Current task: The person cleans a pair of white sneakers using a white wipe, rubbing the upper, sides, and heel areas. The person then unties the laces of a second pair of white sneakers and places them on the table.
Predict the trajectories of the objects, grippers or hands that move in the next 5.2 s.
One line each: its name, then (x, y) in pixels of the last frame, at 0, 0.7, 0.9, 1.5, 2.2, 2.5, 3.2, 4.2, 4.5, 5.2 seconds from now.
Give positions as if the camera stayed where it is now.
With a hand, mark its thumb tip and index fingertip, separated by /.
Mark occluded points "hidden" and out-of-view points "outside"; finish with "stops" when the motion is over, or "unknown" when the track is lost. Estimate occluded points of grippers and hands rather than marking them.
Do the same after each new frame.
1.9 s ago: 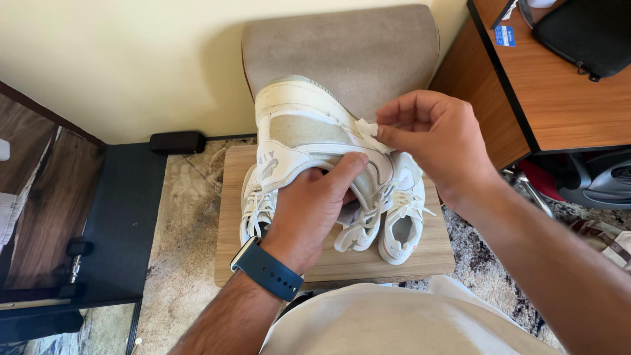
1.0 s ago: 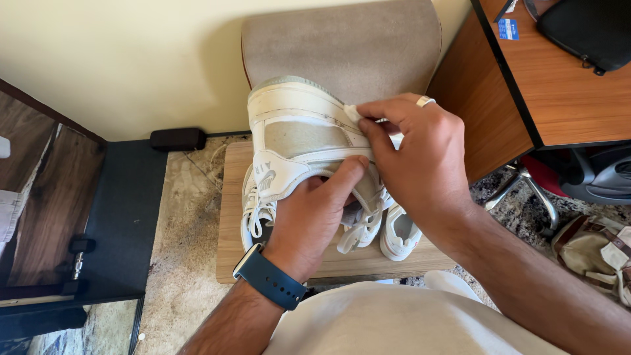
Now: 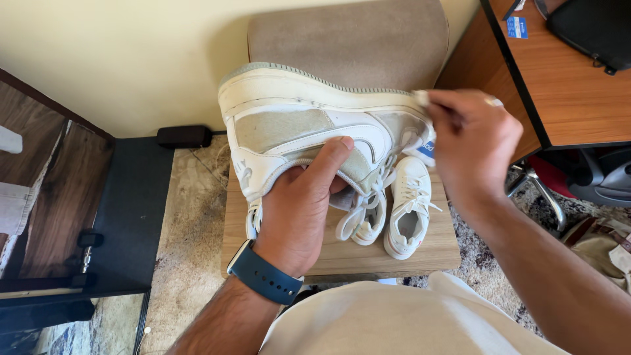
white and grey Nike sneaker: (317, 133) (309, 141) (309, 139) (307, 140) (307, 145) (301, 137) (282, 132) (301, 146) (307, 145) (313, 139)
small white wipe: (421, 99) (410, 119) (428, 129) (405, 113) (371, 127) (379, 133) (360, 127) (353, 132) (354, 127) (394, 117)
left hand: (345, 146)/(349, 135) (332, 151)/(336, 140) (327, 151)/(335, 136) (328, 147)/(337, 137) (341, 156)/(343, 146) (327, 143)/(333, 144) (307, 141)/(321, 136) (331, 152)/(328, 140) (338, 154)/(335, 142) (326, 139)/(318, 137)
right hand: (430, 103)/(429, 97) (425, 118)/(416, 112) (434, 127)/(431, 120) (420, 117)/(413, 110) (385, 118)/(370, 113) (393, 127)/(380, 120) (380, 129)/(368, 124) (362, 124)/(355, 124) (361, 118)/(350, 113) (399, 119)/(397, 110)

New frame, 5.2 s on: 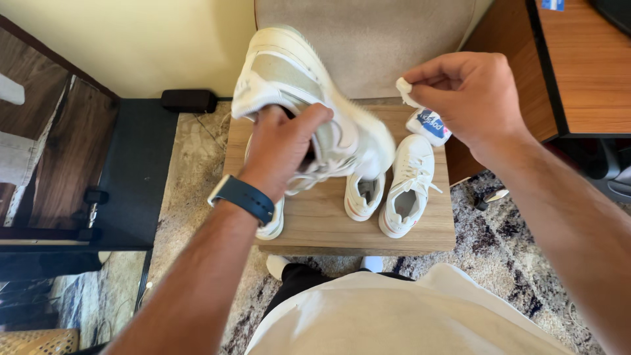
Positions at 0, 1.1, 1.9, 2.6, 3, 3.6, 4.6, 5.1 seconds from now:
white and grey Nike sneaker: (314, 108) (360, 102) (332, 106) (319, 90) (320, 96) (318, 100) (355, 96) (378, 84)
small white wipe: (405, 91) (375, 72) (376, 88) (393, 83) (383, 94) (373, 93) (413, 95) (430, 94)
left hand: (327, 110)/(320, 108) (323, 73)/(358, 76) (401, 136)/(390, 127) (404, 140)/(395, 118) (400, 151)/(384, 129) (406, 169)/(393, 143) (400, 208)/(394, 183) (402, 78)/(407, 95)
right hand: (411, 92)/(409, 82) (386, 74)/(379, 62) (400, 87)/(396, 72) (408, 87)/(409, 74) (405, 102)/(401, 87) (397, 99)/(389, 86) (416, 102)/(405, 103) (425, 100)/(456, 91)

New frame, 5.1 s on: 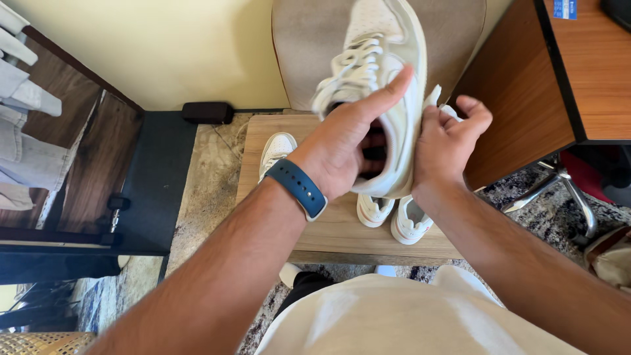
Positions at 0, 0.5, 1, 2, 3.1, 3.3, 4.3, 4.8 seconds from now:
white and grey Nike sneaker: (383, 89) (350, 73) (341, 77) (346, 78) (358, 83) (360, 85) (359, 80) (370, 82)
small white wipe: (435, 99) (405, 80) (381, 74) (370, 56) (371, 98) (375, 105) (390, 76) (414, 14)
left hand: (402, 83)/(410, 100) (364, 94)/(365, 85) (367, 98)/(362, 84) (380, 120)/(373, 102) (392, 135)/(389, 97) (396, 139)/(391, 102) (386, 145)/(377, 113) (394, 152)/(380, 105)
right hand: (430, 105)/(460, 95) (415, 84)/(418, 67) (389, 82)/(388, 71) (391, 60)/(381, 45) (392, 99)/(378, 92) (391, 107)/(377, 97) (411, 77)/(401, 69) (450, 21)/(435, 15)

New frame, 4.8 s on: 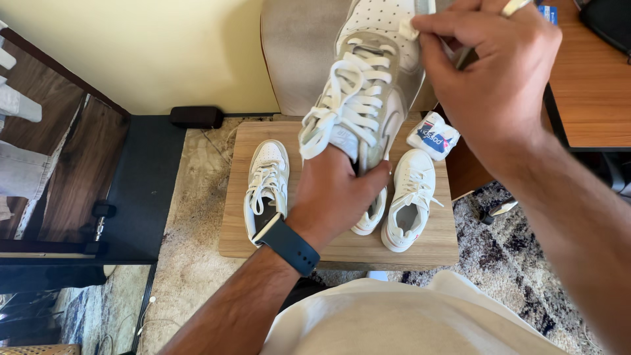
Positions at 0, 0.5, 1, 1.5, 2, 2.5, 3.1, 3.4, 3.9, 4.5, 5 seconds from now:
white and grey Nike sneaker: (365, 94) (358, 112) (370, 120) (358, 149) (359, 159) (372, 163) (322, 167) (309, 173) (300, 185) stops
white and grey Nike sneaker: (266, 189) (266, 189) (266, 189) (266, 189) (266, 189) (266, 189) (266, 189) (266, 189) (266, 189) (260, 185) (226, 163)
small white wipe: (407, 29) (381, 29) (367, 72) (356, 109) (349, 121) (422, 48) (474, 122) (420, 123) (406, 140) (381, 162) (373, 114)
left hand: (389, 162)/(375, 115) (379, 170)/(364, 166) (361, 183)/(367, 173) (361, 193)/(363, 192) (363, 205)/(364, 204) (363, 208)/(357, 192) (329, 184)/(316, 178) (330, 185)/(312, 187) (282, 219)/(277, 229) (261, 171)/(274, 178) (255, 179)/(257, 168)
right hand: (442, 36)/(428, 30) (417, 32)/(411, 33) (472, 1)/outside (381, 96)/(358, 91) (397, 114)/(360, 114) (432, 52)/(429, 34) (482, 125)/(482, 107) (430, 133)/(426, 119) (413, 144)/(408, 135) (387, 164)/(382, 152) (381, 113)/(374, 104)

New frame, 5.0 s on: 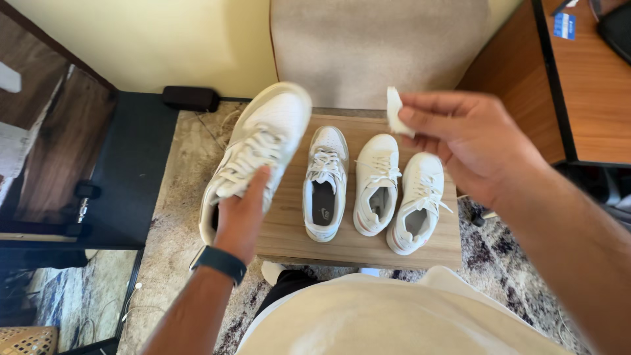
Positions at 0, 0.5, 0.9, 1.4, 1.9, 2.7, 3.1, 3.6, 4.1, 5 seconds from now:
white and grey Nike sneaker: (254, 160) (277, 140) (281, 128) (286, 122) (304, 135) (287, 143) (296, 137) (297, 132) (297, 115) (298, 111)
small white wipe: (397, 111) (315, 67) (338, 53) (350, 43) (381, 57) (365, 61) (369, 64) (361, 77) (364, 93) (370, 20)
left hand: (262, 173)/(264, 161) (331, 161)/(330, 149) (348, 154)/(347, 144) (357, 150)/(356, 140) (354, 152)/(354, 144) (349, 152)/(351, 145) (338, 140)/(339, 135) (329, 128)/(339, 126) (329, 115)/(339, 113) (336, 118)/(337, 115)
right hand: (407, 111)/(399, 101) (340, 73)/(336, 69) (359, 59)/(348, 59) (385, 48)/(367, 47) (390, 73)/(384, 55) (385, 70)/(376, 58) (379, 77)/(369, 64) (373, 91)/(371, 77) (365, 91)/(363, 83) (376, 35)/(371, 21)

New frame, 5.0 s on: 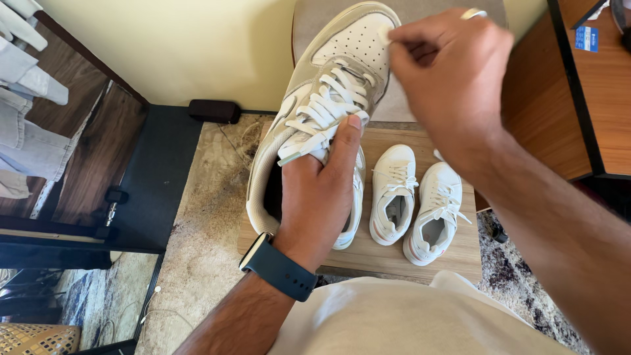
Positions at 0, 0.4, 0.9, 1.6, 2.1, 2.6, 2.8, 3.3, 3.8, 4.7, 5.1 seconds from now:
white and grey Nike sneaker: (320, 113) (318, 106) (323, 104) (340, 117) (313, 112) (317, 112) (313, 113) (315, 114) (316, 113) (323, 113) (322, 113)
small white wipe: (385, 35) (420, 35) (431, 30) hidden hidden hidden (341, 35) (336, 47) (331, 55) (330, 23) (340, 35)
left hand: (352, 123)/(353, 121) (329, 111)/(336, 98) (305, 105)/(324, 94) (284, 90)/(319, 82) (254, 71)/(294, 63) (262, 77)/(298, 67) (251, 74)/(285, 63) (252, 79)/(285, 66) (256, 82)/(288, 70) stops
right hand: (390, 48)/(386, 36) (428, 45)/(420, 40) (444, 23)/(434, 25) unknown

